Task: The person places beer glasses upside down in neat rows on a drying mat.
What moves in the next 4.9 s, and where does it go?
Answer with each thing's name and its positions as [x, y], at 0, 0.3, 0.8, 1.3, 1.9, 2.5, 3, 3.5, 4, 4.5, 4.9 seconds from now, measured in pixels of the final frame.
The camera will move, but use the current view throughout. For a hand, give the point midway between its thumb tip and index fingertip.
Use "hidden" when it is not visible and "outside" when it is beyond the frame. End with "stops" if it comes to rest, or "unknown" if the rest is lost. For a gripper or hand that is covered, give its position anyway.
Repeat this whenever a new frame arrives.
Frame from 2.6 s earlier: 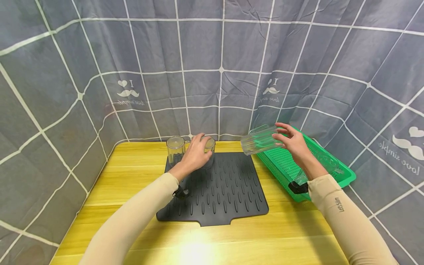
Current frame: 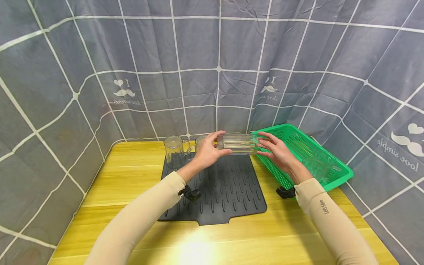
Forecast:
clear glass beer mug: [238, 144] [235, 145] [235, 144] [235, 145] [231, 147] [230, 150] [232, 150] stops
clear glass beer mug: [313, 169] [313, 169] [313, 169] [313, 169] [313, 169] [313, 169] [313, 169] [313, 169] [313, 169] [309, 176] [309, 176]
left hand: [227, 141] [226, 141] [228, 138] [230, 138] [230, 139] [232, 142] [236, 142] stops
right hand: [257, 136] [262, 139] [275, 144] [284, 148] [291, 152] [291, 159] [294, 162] [295, 164] [294, 166] [297, 166] [298, 167]

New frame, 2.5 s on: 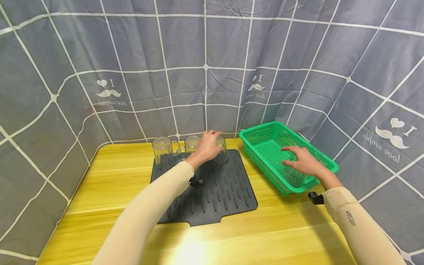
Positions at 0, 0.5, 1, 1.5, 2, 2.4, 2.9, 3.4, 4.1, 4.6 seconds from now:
clear glass beer mug: [295, 171] [295, 171] [295, 171] [295, 171] [294, 171] [294, 171] [290, 169] [288, 164] [289, 158] [290, 156]
left hand: [221, 141] [226, 141] [226, 141] [226, 140] [226, 141] [226, 142] [224, 145] [224, 146] [221, 157] [218, 180]
right hand: [280, 156] [282, 159] [283, 161] [282, 163] [285, 162] [286, 163] [286, 162] [290, 154] [292, 147] [293, 144]

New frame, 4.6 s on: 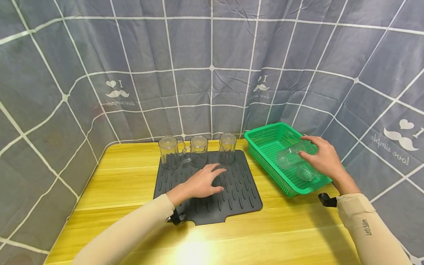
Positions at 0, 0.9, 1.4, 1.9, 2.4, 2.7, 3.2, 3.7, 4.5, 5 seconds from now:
clear glass beer mug: [295, 155] [288, 149] [282, 146] [275, 145] [262, 149] [255, 153] [243, 160] [234, 167] [226, 173] [221, 176]
right hand: [298, 145] [299, 138] [294, 135] [286, 137] [273, 140] [265, 144] [253, 150] [245, 157] [238, 163] [233, 167]

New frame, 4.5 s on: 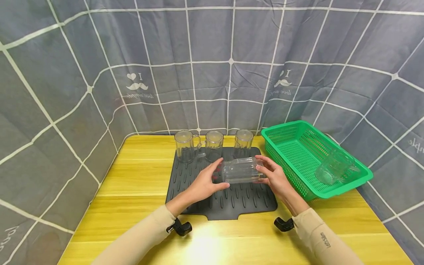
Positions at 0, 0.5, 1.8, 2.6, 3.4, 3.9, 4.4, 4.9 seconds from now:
clear glass beer mug: [241, 171] [236, 174] [206, 170] [188, 170] [179, 176] stops
left hand: [224, 171] [223, 172] [196, 163] [185, 164] [181, 165] [181, 164] [183, 165] [185, 164]
right hand: [254, 161] [248, 166] [248, 171] [273, 157] [294, 150] [308, 146] [318, 144] [324, 144]

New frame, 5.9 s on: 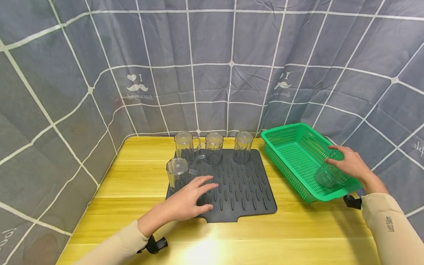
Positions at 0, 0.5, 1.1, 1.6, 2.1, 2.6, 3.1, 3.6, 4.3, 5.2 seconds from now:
clear glass beer mug: [331, 170] [331, 170] [331, 170] [330, 171] [329, 171] [326, 170] [319, 162] [313, 154] [306, 150] [292, 153]
left hand: [213, 196] [220, 207] unknown
right hand: [325, 152] [325, 154] [325, 156] [326, 157] [325, 157] [324, 154] [322, 148] [319, 140] [315, 137] [306, 140]

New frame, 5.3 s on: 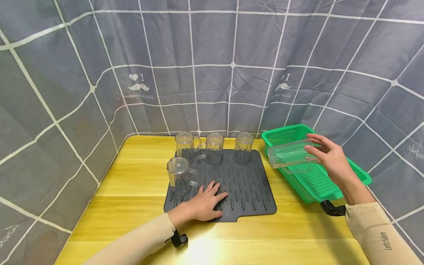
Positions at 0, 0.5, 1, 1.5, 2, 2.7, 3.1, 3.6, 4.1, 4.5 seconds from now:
clear glass beer mug: [291, 154] [282, 160] [272, 163] [262, 167] [251, 169] [244, 171] [242, 171] [235, 169] [230, 166] [226, 166]
right hand: [305, 141] [295, 146] [284, 150] [273, 154] [264, 157] [257, 160] [256, 163] [253, 167] [254, 169] [255, 170]

